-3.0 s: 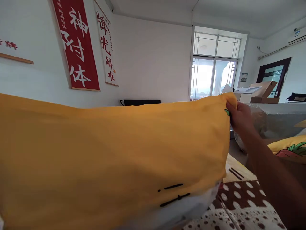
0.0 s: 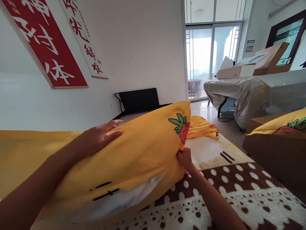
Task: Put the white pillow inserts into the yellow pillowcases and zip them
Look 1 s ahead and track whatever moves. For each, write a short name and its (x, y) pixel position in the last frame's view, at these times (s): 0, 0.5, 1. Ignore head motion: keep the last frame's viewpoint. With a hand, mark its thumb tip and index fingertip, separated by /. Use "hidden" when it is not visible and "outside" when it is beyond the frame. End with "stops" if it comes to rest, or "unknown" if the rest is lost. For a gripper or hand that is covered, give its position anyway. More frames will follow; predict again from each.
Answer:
yellow pillowcase with white pillow inside: (108, 167) (97, 173) (83, 162)
left hand: (123, 128)/(124, 121) (103, 146)/(99, 149) (77, 111)/(62, 122)

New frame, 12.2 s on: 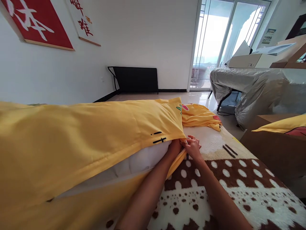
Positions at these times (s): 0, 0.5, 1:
yellow pillowcase with white pillow inside: (91, 153) (82, 153) (99, 152)
left hand: (185, 138)/(184, 139) (189, 140)/(185, 143) (145, 115)/(136, 121)

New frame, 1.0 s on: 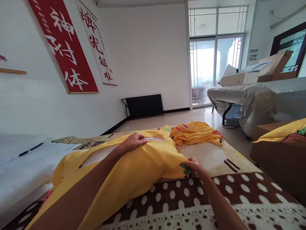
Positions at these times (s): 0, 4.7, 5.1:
yellow pillowcase with white pillow inside: (117, 169) (141, 176) (147, 174)
right hand: (184, 164)/(186, 164) (165, 151)/(166, 152) (174, 123)/(177, 122)

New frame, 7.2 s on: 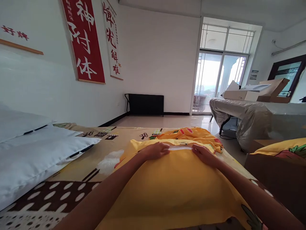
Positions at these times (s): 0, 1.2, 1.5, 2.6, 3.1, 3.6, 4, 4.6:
yellow pillowcase with white pillow inside: (177, 179) (170, 164) (164, 159) (162, 171) (156, 150) (158, 147) (153, 146) (147, 144)
left hand: (170, 152)/(166, 155) (146, 130)/(134, 130) (139, 135)/(129, 140) (141, 153)/(137, 157) (120, 145)/(123, 144) (145, 157)/(147, 158) (137, 161)/(143, 161) (139, 165)/(143, 166)
right hand: (193, 148)/(194, 153) (203, 131)/(209, 135) (200, 137)/(207, 143) (187, 154)/(191, 162) (193, 123)/(194, 125) (199, 152)/(198, 152) (181, 151)/(180, 150) (154, 158)/(151, 159)

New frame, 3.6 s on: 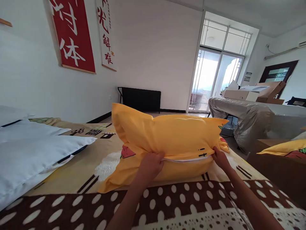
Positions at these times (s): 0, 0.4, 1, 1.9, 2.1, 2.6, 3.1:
yellow pillowcase with white pillow inside: (170, 147) (169, 147) (163, 145) (167, 143) stops
left hand: (160, 160)/(162, 161) (154, 165)/(159, 165) (159, 171)/(161, 171) (145, 163)/(155, 162) (143, 166)/(147, 168) (151, 164)/(152, 167) (150, 162)/(144, 168)
right hand: (213, 152)/(211, 151) (201, 152)/(199, 151) (172, 161)/(169, 163) (173, 160)/(172, 164) (172, 159)/(171, 163) (174, 159)/(173, 164) (173, 162)/(170, 164)

